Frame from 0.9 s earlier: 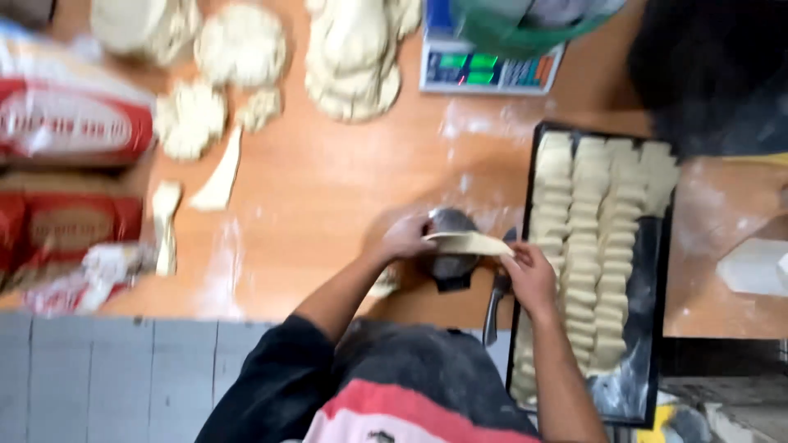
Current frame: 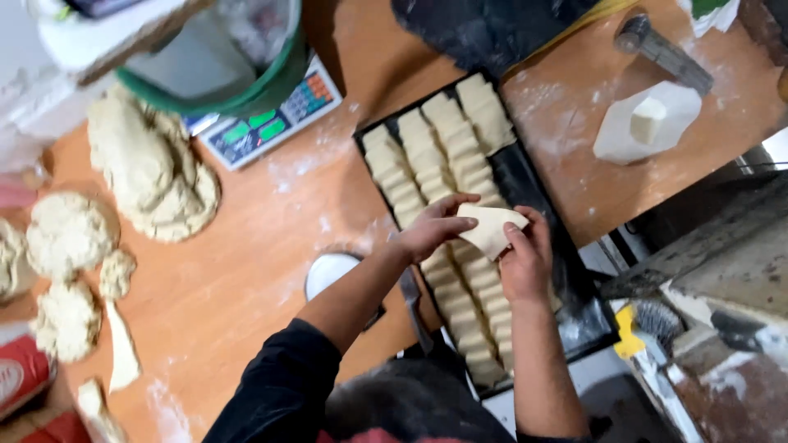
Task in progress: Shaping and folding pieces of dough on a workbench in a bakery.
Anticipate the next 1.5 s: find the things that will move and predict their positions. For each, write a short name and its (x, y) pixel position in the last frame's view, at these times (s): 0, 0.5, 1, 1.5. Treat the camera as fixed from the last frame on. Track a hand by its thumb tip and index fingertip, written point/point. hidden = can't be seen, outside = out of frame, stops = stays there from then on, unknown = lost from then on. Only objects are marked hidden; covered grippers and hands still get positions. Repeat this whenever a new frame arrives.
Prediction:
flat triangular piece of dough: (490, 229) (507, 151) (516, 132) (516, 132)
left hand: (470, 216)/(479, 202) (512, 137)/(518, 113) (408, 267)/(404, 253) (221, 399)/(213, 390)
right hand: (511, 226)/(518, 208) (514, 169)/(519, 152) (442, 194)/(446, 173) (299, 361)/(286, 329)

